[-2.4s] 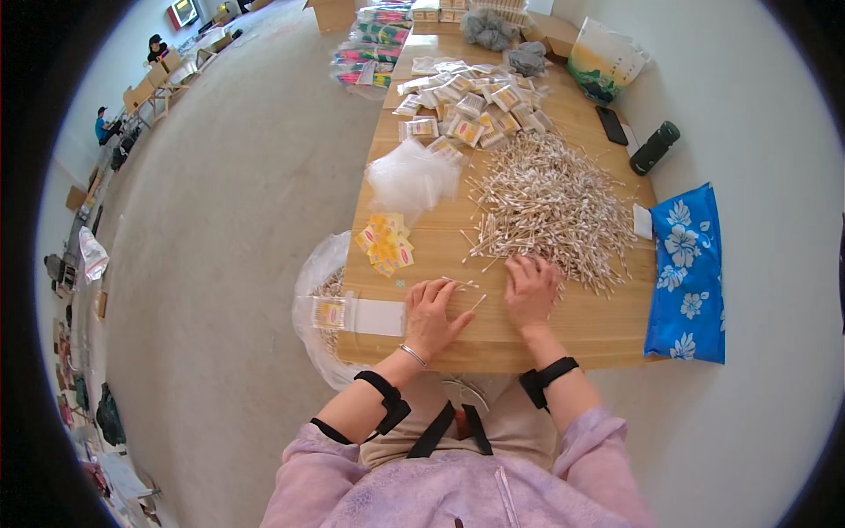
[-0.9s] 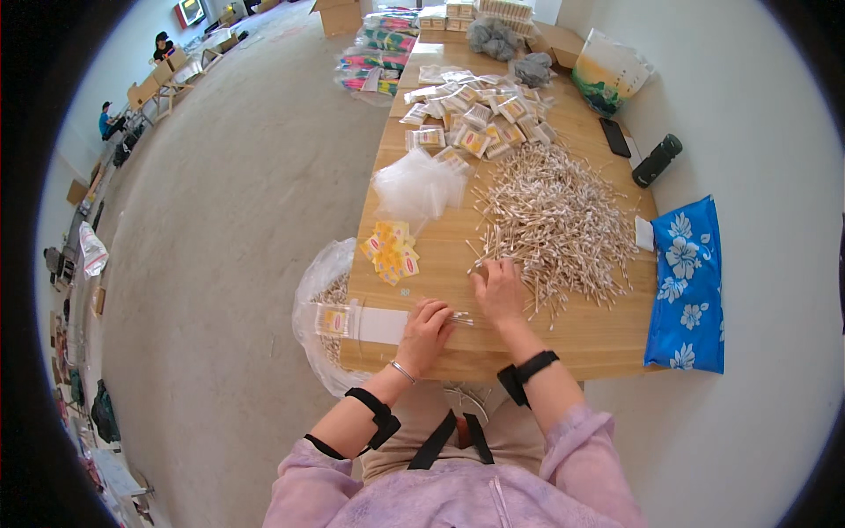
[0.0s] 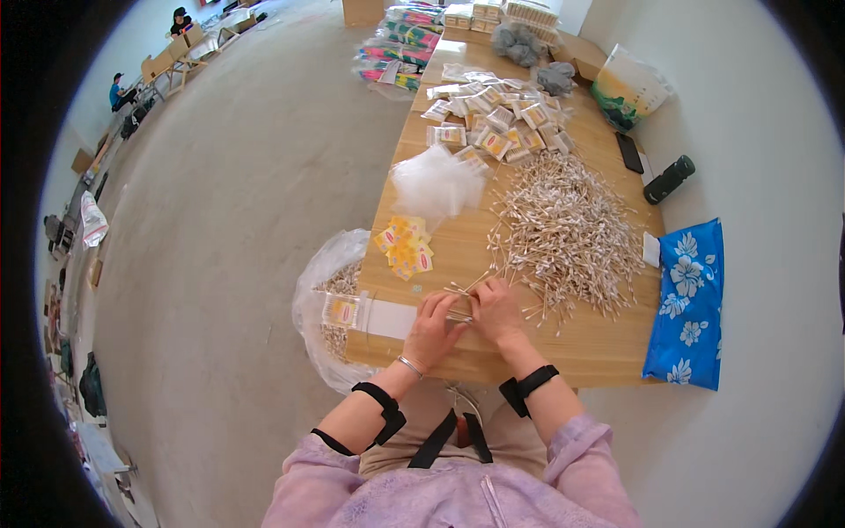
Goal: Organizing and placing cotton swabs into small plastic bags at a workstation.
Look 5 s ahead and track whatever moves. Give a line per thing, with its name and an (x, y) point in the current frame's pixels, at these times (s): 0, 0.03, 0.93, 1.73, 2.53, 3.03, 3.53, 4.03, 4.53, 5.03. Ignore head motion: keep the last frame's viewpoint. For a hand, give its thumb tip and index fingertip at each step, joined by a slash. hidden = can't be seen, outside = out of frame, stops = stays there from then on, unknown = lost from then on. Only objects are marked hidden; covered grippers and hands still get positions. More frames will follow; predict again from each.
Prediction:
bunch of cotton swabs: (458, 310) (457, 311) (461, 314) (452, 310) (437, 314) (454, 319) stops
left hand: (461, 324)/(456, 300) (462, 324)/(454, 297) (465, 324)/(454, 293) (436, 309)/(427, 280) (422, 295)/(429, 280) (447, 334)/(451, 305) (426, 303)/(419, 280) (438, 312)/(433, 286) (445, 320)/(439, 300) (428, 314)/(426, 287)
right hand: (472, 299)/(474, 293) (470, 301)/(472, 296) (472, 301)/(475, 297) (471, 304)/(466, 302) (430, 337)/(451, 301) (481, 286)/(491, 273) (492, 272)/(497, 270) (465, 278)/(471, 275) (453, 231)/(453, 225) (465, 286)/(464, 282)

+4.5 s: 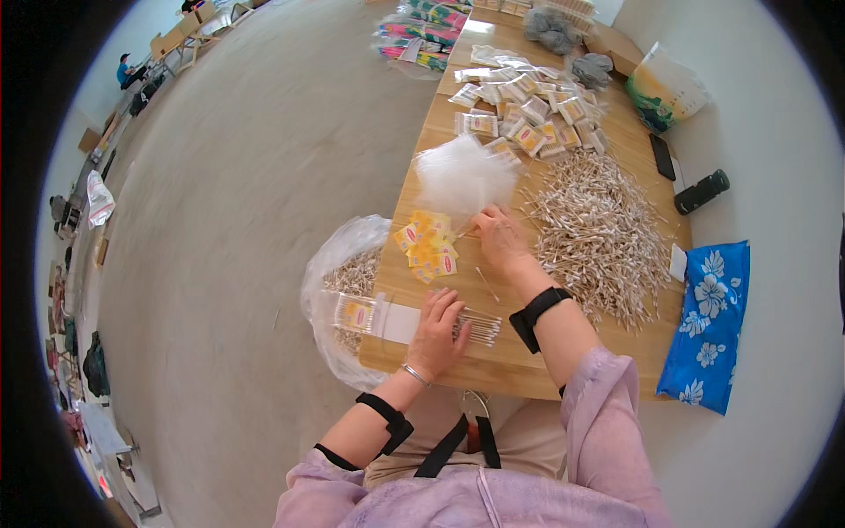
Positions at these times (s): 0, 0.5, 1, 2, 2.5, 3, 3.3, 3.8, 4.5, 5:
bunch of cotton swabs: (478, 327) (474, 327) (472, 321) stops
left hand: (465, 325)/(460, 304) (448, 319)/(448, 291) (445, 295)/(447, 275) (430, 290)/(439, 273) (433, 287)/(442, 268) (434, 290)/(442, 272) (436, 290)/(445, 271) (434, 289)/(443, 271) (438, 293)/(450, 277) (431, 294)/(445, 278)
right hand: (479, 229)/(478, 222) (488, 289)/(486, 283) (498, 310)/(496, 298) (488, 300)/(488, 295) (496, 311)/(499, 287) (490, 312)/(491, 287) (480, 313)/(478, 289) (486, 298)/(486, 278) (498, 302)/(497, 281) (493, 313)/(494, 294)

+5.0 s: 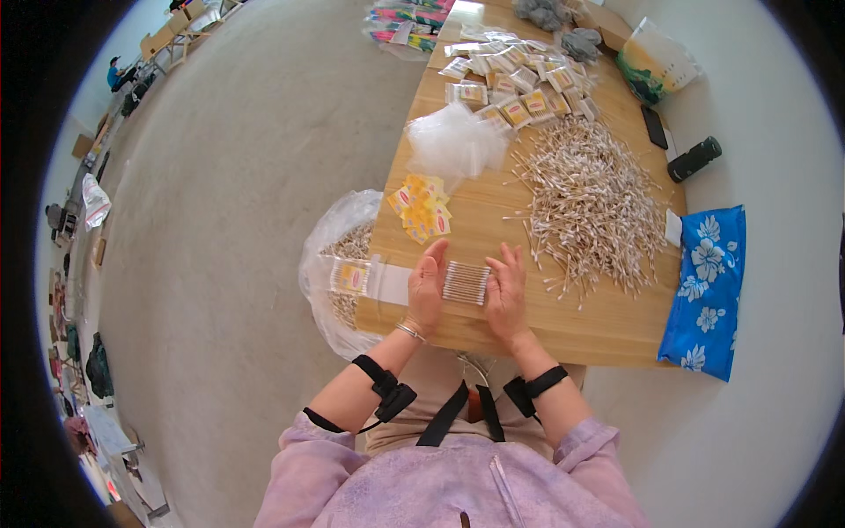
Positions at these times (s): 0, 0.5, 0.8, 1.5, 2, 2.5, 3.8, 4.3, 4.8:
left hand: (429, 255)/(442, 240) (427, 256)/(440, 241) (429, 256)/(441, 240) (432, 257)/(446, 242) (433, 258)/(445, 244) (450, 333)/(453, 302) (469, 343)/(464, 298) (469, 335)/(460, 291) (465, 344)/(458, 299)
right hand: (491, 273)/(492, 255) (486, 271)/(484, 255) (478, 279)/(478, 260) (487, 275)/(492, 251) (446, 315)/(479, 267) (444, 324)/(477, 267) (455, 312)/(480, 266) (453, 317)/(479, 268) (450, 318)/(479, 268)

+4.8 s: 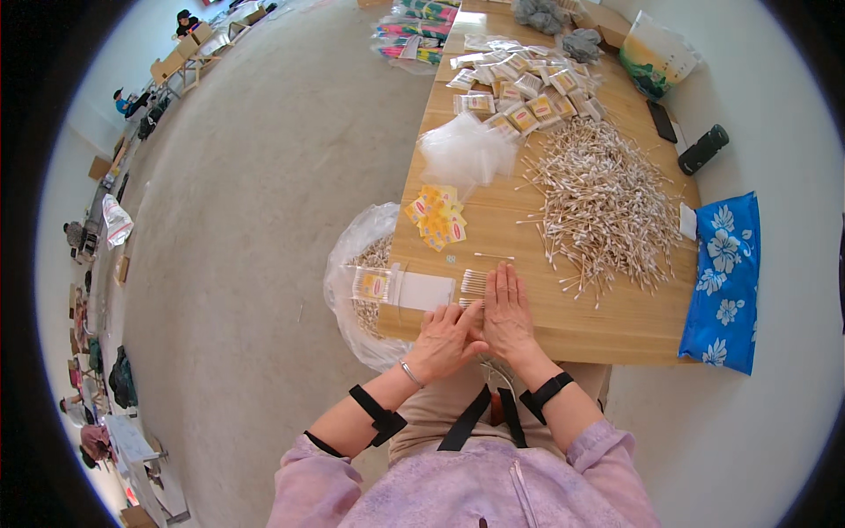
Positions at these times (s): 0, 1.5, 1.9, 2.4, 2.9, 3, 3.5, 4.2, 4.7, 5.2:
left hand: (483, 347)/(475, 303) (485, 346)/(477, 304) (485, 348)/(477, 305) (485, 347)/(476, 304) (486, 341)/(473, 298) (487, 339)/(473, 297) (486, 331)/(474, 289) (479, 316)/(472, 282) (474, 317)/(474, 279) (472, 313)/(470, 274)

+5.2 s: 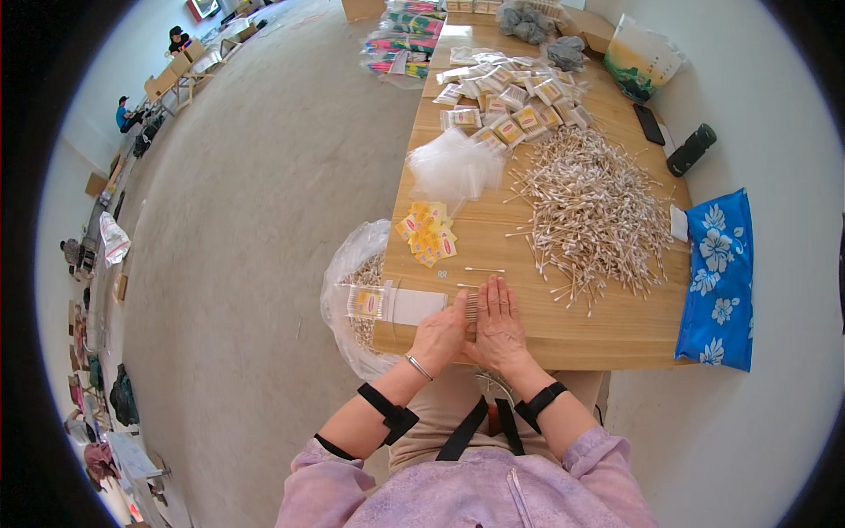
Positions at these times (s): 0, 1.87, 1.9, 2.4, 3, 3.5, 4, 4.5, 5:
left hand: (468, 326)/(465, 288) (476, 351)/(466, 318) (476, 351)/(466, 319) (478, 352)/(467, 318) (479, 348)/(465, 310) (483, 347)/(467, 305) (483, 339)/(465, 299) (483, 340)/(467, 301) (466, 328)/(463, 292)

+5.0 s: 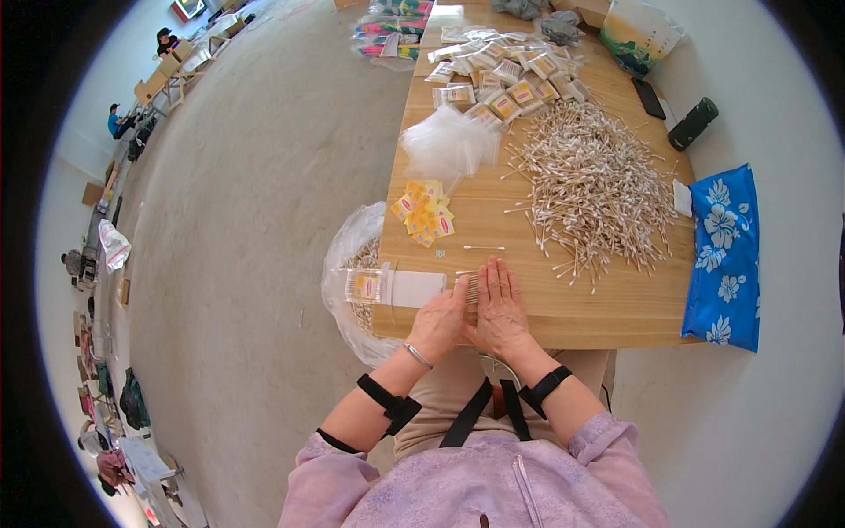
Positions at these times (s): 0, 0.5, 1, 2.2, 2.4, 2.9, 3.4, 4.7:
bunch of cotton swabs: (473, 288) (472, 287) (460, 290) (423, 290) (419, 290) (411, 289) (403, 290) (389, 287)
left hand: (466, 309)/(462, 272) (464, 299)/(459, 270) (440, 271)/(446, 252) (400, 267)/(413, 251) (398, 268)/(411, 252) (364, 273)/(350, 251) (363, 264)/(371, 274) (369, 269)/(374, 280)
right hand: (463, 320)/(486, 267) (461, 325)/(485, 274) (448, 323)/(472, 276) (413, 315)/(440, 272) (410, 317)/(434, 276) (401, 318)/(428, 273) (395, 319)/(423, 272) (375, 313)/(406, 272)

